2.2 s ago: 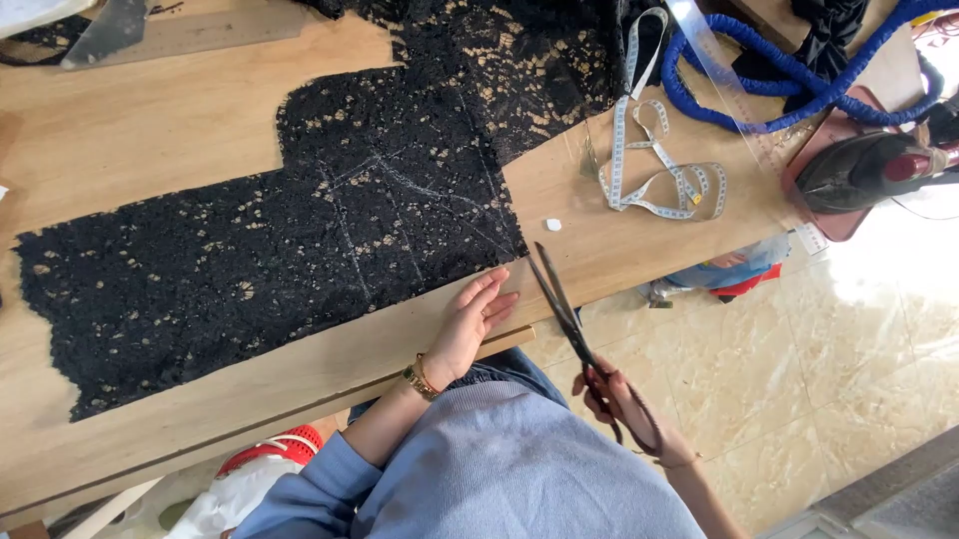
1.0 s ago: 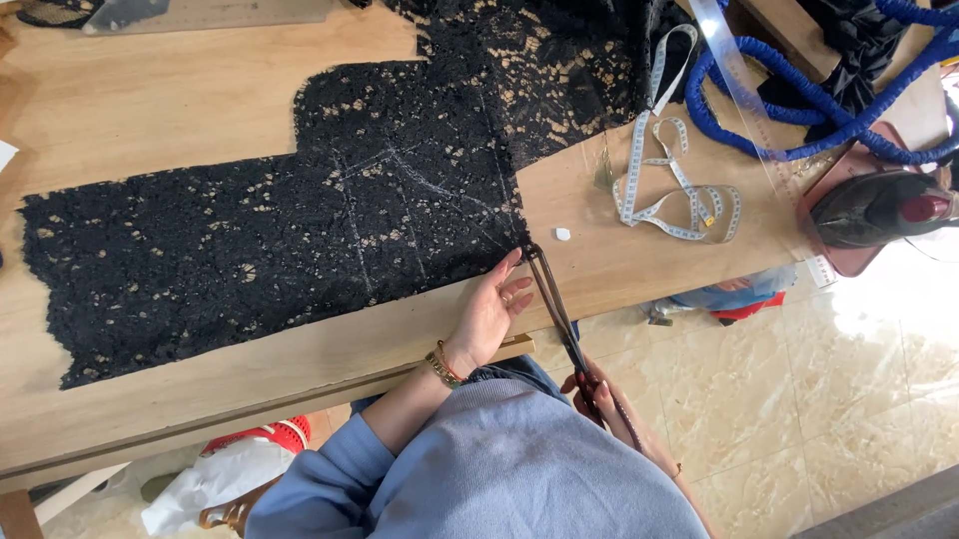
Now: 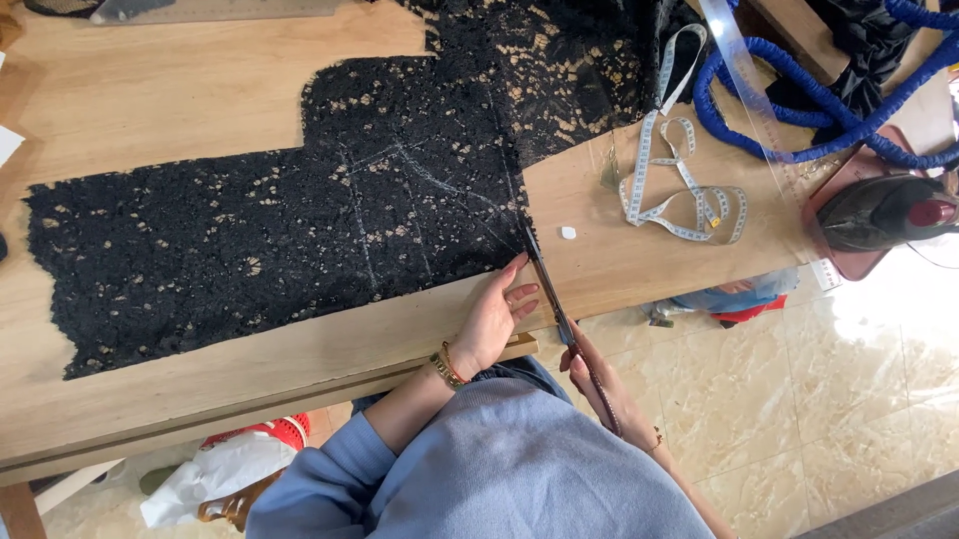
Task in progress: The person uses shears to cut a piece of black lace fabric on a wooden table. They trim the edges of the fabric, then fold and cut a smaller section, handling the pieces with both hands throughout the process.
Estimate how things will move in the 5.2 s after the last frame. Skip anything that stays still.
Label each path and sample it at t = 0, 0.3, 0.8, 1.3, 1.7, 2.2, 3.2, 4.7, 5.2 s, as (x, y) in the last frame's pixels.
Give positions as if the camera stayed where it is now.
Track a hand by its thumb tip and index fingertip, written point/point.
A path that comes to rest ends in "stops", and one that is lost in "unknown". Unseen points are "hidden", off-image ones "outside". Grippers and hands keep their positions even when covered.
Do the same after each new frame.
large dark tailor's shears: (568, 332) (569, 332) (568, 330) (568, 327) (566, 315) (566, 311) (571, 277) (579, 243) (616, 267)
left hand: (514, 266)/(526, 250) (516, 267)/(526, 249) (514, 269)/(523, 253) (513, 271)/(522, 255) (514, 270)/(524, 256) (515, 271)/(524, 256) (513, 271)/(524, 255) (505, 264)/(497, 256) (491, 245)/(503, 225)
right hand: (575, 355)/(565, 320) (570, 354)/(564, 321) (570, 346)/(559, 324) (579, 346)/(555, 341) (575, 324)/(559, 341) (575, 321)/(568, 348) (582, 282)/(585, 315) (595, 240)/(613, 276) (643, 269)/(604, 289)

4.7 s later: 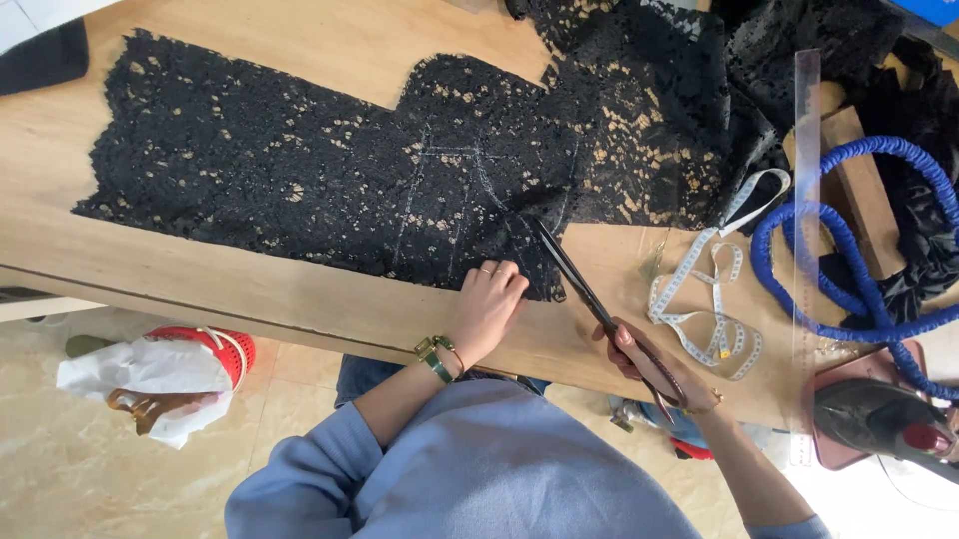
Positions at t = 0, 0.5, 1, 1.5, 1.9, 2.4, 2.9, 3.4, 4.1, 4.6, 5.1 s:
large dark tailor's shears: (602, 314) (624, 351) (607, 322) (598, 291) (597, 290) (598, 289) (598, 283) (590, 279) (580, 273) (574, 269) (560, 269)
left hand: (520, 301)/(517, 291) (516, 278)/(536, 266) (525, 285)/(539, 256) (528, 292)/(548, 261) (534, 291)/(550, 263) (532, 293)/(552, 262) (527, 294)/(547, 267) (527, 298)/(548, 272) (521, 300)/(536, 278) (520, 300)/(540, 277) (482, 301)/(495, 278)
right hand: (619, 319)/(619, 359) (650, 365)/(602, 367) (645, 341)/(587, 333) (614, 296)/(592, 337) (604, 295)/(596, 329) (611, 300)/(601, 322) (617, 283)/(604, 317) (601, 276)/(591, 311) (591, 274)/(593, 307) (584, 275)/(579, 303) (570, 275)/(574, 308)

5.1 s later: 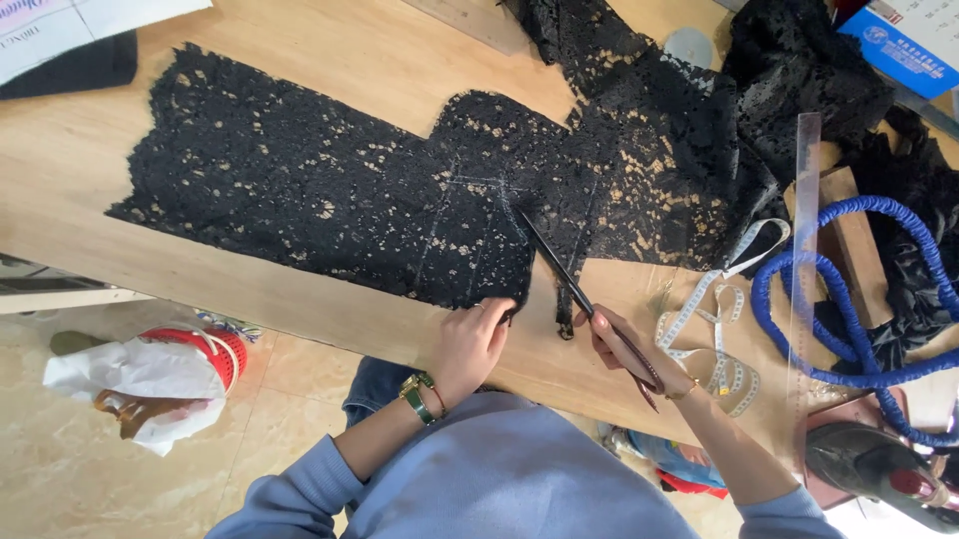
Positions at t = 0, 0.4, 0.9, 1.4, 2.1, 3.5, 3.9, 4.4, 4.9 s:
large dark tailor's shears: (583, 301) (565, 291) (554, 289) (551, 286) (543, 278) (520, 267) (514, 259) stops
left hand: (502, 325)/(515, 304) (489, 318)/(490, 311) (454, 309)/(452, 302) (448, 307)/(445, 300) (450, 309)/(441, 301) stops
right hand: (593, 307)/(594, 339) (572, 297)/(570, 330) (548, 303)/(552, 341) (553, 299)/(555, 330) (544, 283)/(540, 314) (520, 271)/(515, 297) (515, 264)/(507, 290) (516, 266)/(502, 293) (515, 267)/(497, 291)

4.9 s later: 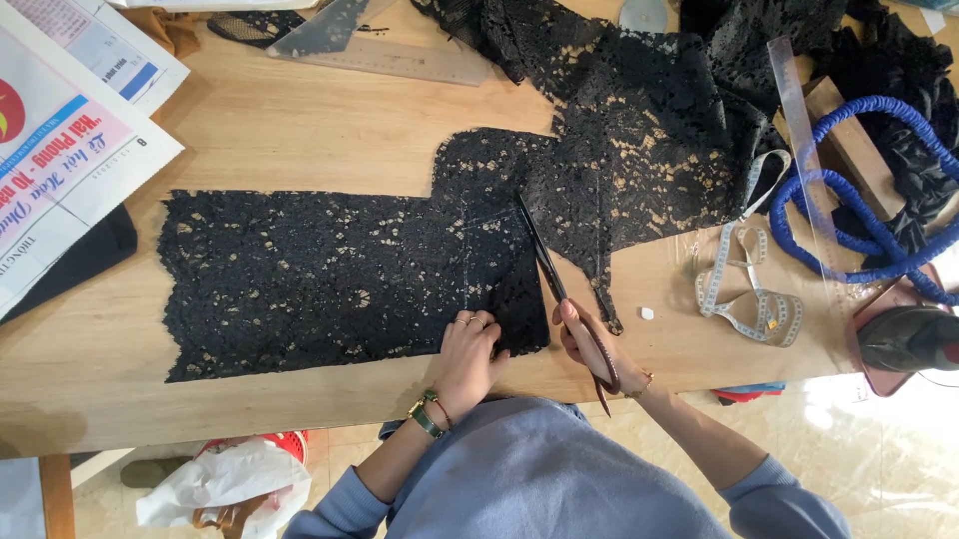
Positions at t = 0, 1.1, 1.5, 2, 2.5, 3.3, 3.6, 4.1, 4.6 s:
large dark tailor's shears: (560, 295) (627, 259) (622, 207) (604, 185) (600, 181) (595, 178) (592, 179) (595, 187) (637, 242)
left hand: (507, 352)/(497, 346) (570, 294)/(549, 249) (574, 294)/(554, 245) (577, 291)/(555, 243) (576, 291)/(556, 242) (576, 291)/(556, 242) (576, 291)/(556, 242) (576, 293)/(556, 243) (522, 229)/(521, 185)
right hand: (567, 299)/(555, 324) (648, 244)/(636, 289) (639, 198)/(619, 224) (627, 188)/(591, 188) (617, 195)/(582, 179) (609, 190)/(591, 177) (600, 192)/(586, 185) (603, 197)/(612, 200) (671, 239)/(669, 278)

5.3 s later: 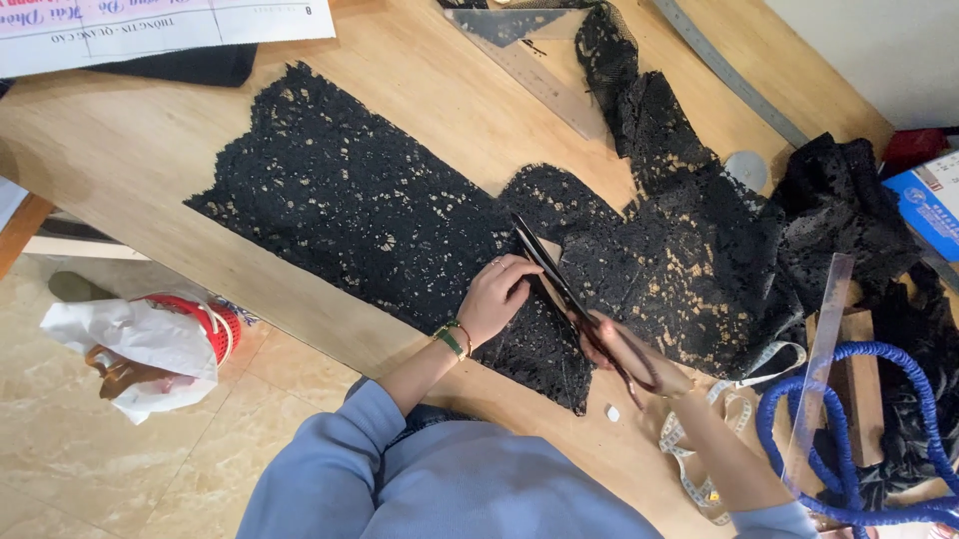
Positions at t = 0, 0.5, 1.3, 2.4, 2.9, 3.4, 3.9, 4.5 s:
large dark tailor's shears: (577, 310) (569, 311) (574, 311) (462, 417) (393, 481) (382, 415) (387, 395) (389, 383)
left hand: (525, 282)/(540, 274) (525, 282)/(539, 273) (526, 285)/(540, 277) (446, 281)/(462, 246) (383, 335)/(402, 338) (394, 316)/(419, 316) (399, 313)/(422, 316) (396, 306)/(419, 310)
right hand: (603, 321)/(570, 340) (571, 323)/(556, 330) (571, 315)/(576, 340) (470, 455)/(442, 406) (396, 530)/(387, 493) (362, 447)/(382, 410) (367, 417)/(396, 383) (371, 405)/(380, 378)

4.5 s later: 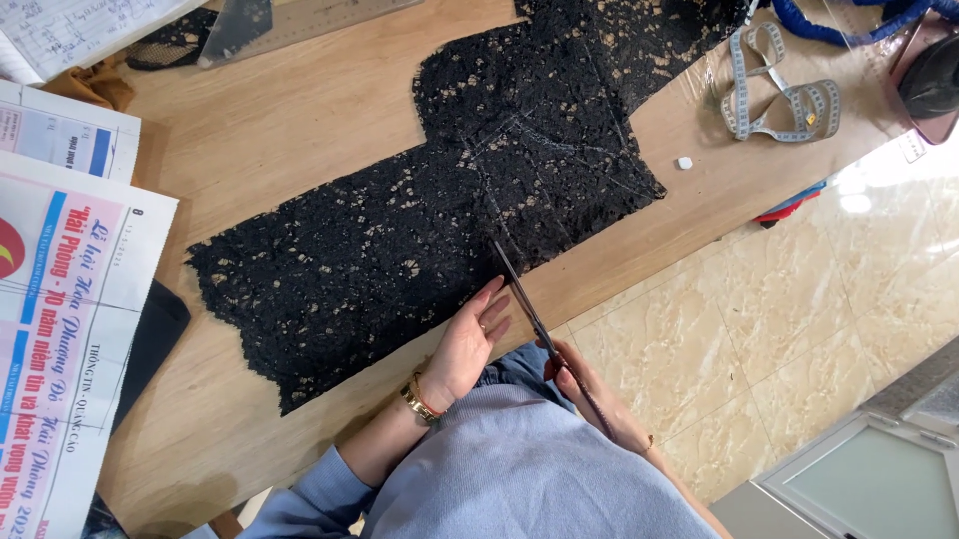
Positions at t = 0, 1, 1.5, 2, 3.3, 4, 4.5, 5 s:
large dark tailor's shears: (548, 343) (546, 335) (545, 334) (541, 332) (513, 280) (505, 262) (498, 250) (495, 241)
left hand: (484, 296)/(496, 277) (483, 295)/(497, 276) (487, 294)/(499, 276) (484, 293)/(497, 273) (456, 286)/(493, 277) stops
right hand: (561, 370)/(536, 345) (561, 362)/(531, 333) (552, 351)/(527, 345) (543, 346)/(535, 367) (513, 299)/(500, 315) (502, 275)/(496, 274) (491, 265)/(497, 286) (491, 258)/(491, 278)

